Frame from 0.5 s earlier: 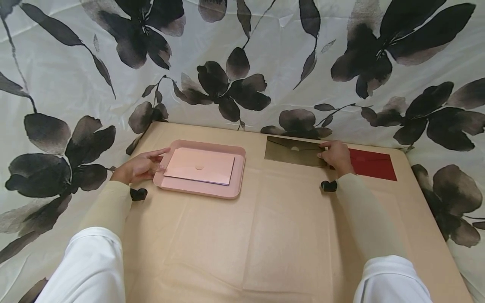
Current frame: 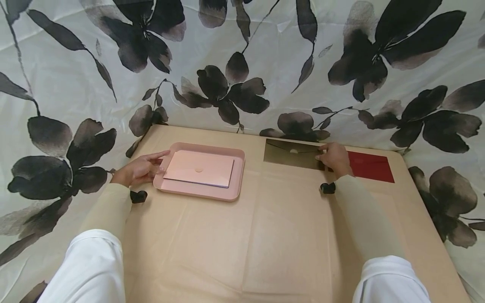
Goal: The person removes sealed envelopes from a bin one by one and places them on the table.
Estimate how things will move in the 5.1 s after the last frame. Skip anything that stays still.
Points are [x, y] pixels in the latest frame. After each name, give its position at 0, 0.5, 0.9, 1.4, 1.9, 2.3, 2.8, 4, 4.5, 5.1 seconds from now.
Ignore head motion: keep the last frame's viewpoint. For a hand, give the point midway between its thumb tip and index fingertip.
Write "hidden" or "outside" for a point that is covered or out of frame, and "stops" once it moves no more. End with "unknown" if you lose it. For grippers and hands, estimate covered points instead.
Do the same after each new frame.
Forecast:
right hand: [317, 153] [309, 151] [297, 157] [286, 161] [276, 163] [271, 165] [261, 166] [231, 161] [226, 155] [230, 149]

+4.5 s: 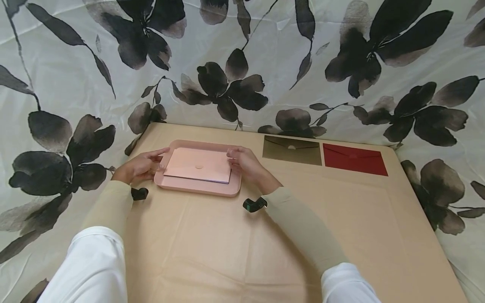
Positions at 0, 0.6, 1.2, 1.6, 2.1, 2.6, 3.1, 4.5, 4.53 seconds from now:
pink envelope: [199, 165] [198, 165] [198, 164] [197, 163] [196, 163] [200, 162] [206, 163] [222, 165] [222, 165]
right hand: [226, 151] [230, 146] [231, 147] [221, 156] [219, 161] [225, 160] [232, 160] [249, 162] [249, 162]

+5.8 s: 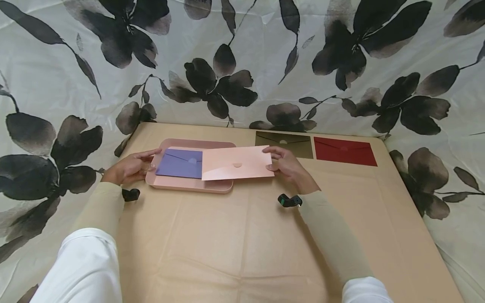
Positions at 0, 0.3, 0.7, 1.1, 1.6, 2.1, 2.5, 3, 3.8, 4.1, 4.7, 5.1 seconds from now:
pink envelope: [237, 163] [242, 163] [248, 163] [255, 165] [262, 165] [271, 166] [278, 166] [289, 166] [302, 168] [307, 169] [318, 170] [325, 173]
right hand: [263, 159] [268, 159] [274, 160] [280, 161] [288, 161] [296, 162] [304, 162] [314, 163] [327, 165] [332, 166] [343, 168] [351, 170]

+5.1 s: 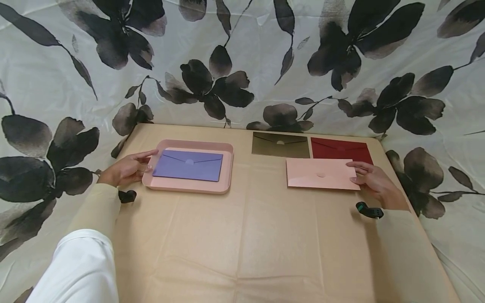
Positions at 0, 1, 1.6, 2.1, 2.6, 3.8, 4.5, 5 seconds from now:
pink envelope: [322, 173] [338, 177] [342, 178] [344, 178] [350, 179] [351, 176] stops
right hand: [347, 170] [358, 172] [366, 173] [371, 173] [375, 174] stops

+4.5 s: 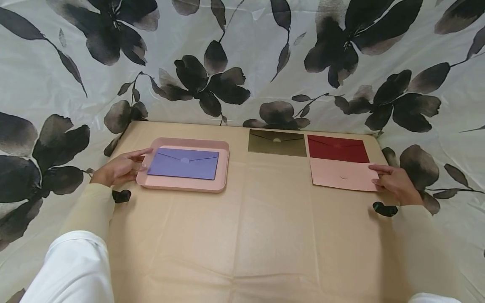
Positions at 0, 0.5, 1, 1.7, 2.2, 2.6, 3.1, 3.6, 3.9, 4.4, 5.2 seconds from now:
right hand: [376, 174] [375, 174] [374, 174] [375, 175] [376, 176] [373, 172] [346, 158] [328, 157] [320, 156] [312, 155] [299, 154]

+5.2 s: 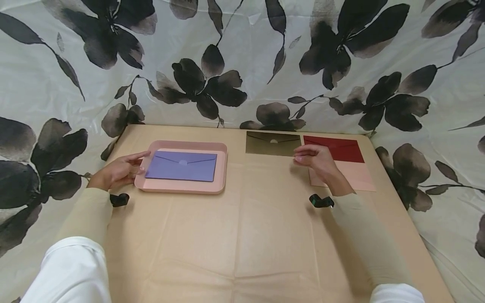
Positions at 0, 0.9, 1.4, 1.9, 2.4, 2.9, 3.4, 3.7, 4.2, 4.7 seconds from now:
right hand: [296, 154] [277, 157] [267, 159] [254, 161] [243, 162] [234, 162] [228, 162] [225, 161] [218, 160] [208, 156]

